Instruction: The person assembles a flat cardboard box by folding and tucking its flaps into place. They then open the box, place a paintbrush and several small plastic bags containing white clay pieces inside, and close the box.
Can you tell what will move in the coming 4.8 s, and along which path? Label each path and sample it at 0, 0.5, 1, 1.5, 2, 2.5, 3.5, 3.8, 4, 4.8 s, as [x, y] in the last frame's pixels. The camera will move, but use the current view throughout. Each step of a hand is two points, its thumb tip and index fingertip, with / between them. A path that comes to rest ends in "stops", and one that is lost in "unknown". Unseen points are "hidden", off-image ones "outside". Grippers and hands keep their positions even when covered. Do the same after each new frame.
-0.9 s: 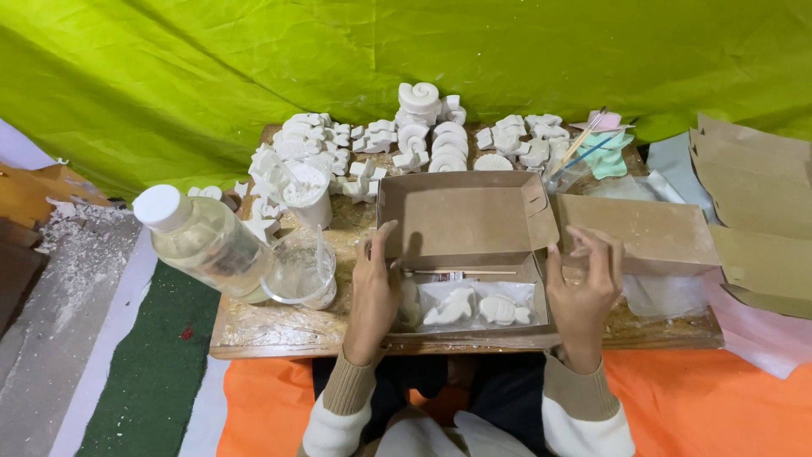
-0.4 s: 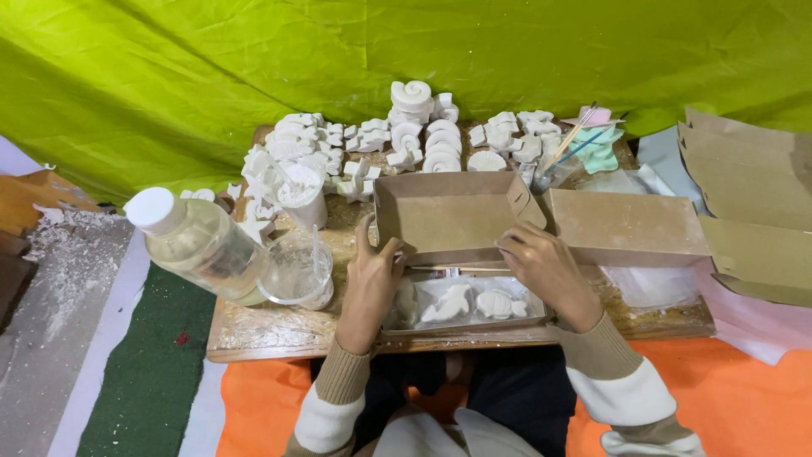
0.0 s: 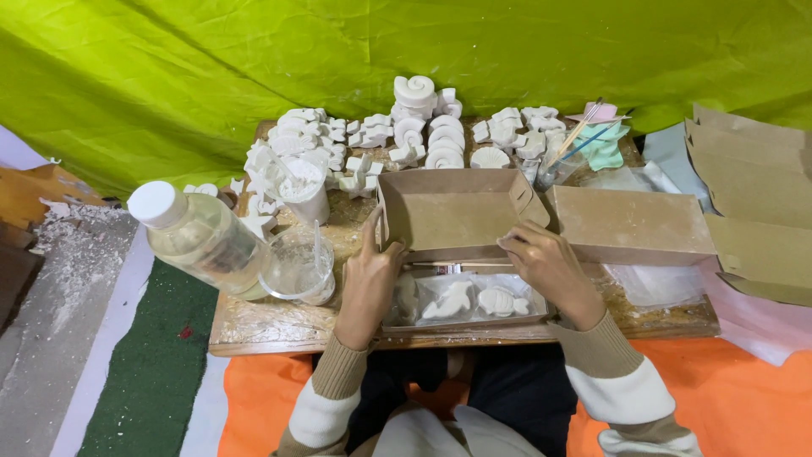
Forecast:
brown cardboard box: [464, 256] [462, 256] [463, 254] [466, 270] [471, 290] [463, 293] [463, 295] [466, 296] [465, 294] [461, 292]
left hand: [402, 250]/[405, 246] [399, 252]/[408, 245] [378, 254]/[356, 196] [362, 290]/[370, 249] [373, 316]/[366, 269] [368, 331]/[384, 293] [413, 321]/[410, 305] [426, 287]/[418, 254] [424, 275]/[420, 257] [446, 339]/[446, 261]
right hand: [507, 245]/[505, 251] [505, 243]/[501, 250] [546, 219]/[550, 206] [557, 271]/[566, 258] [555, 310]/[557, 261] [549, 324]/[551, 291] [530, 326]/[538, 315] [532, 307]/[537, 310] [533, 307]/[538, 309] [473, 333]/[449, 268]

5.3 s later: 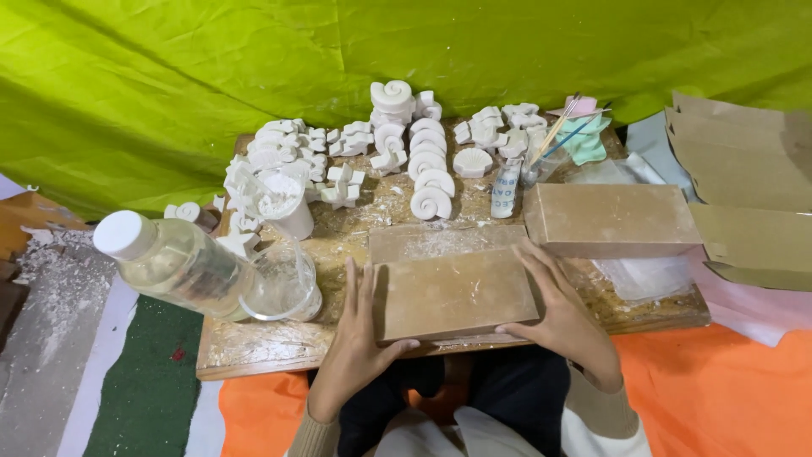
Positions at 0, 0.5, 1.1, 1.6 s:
brown cardboard box: [454, 294] [450, 293] [561, 292] [650, 182]
left hand: [417, 344]/[372, 260] [390, 339]/[370, 284] [483, 309]/[468, 272] [609, 187]/[560, 169]
right hand: [499, 333]/[514, 248] [513, 328]/[516, 296] [652, 329]/[658, 299] [722, 198]/[735, 169]

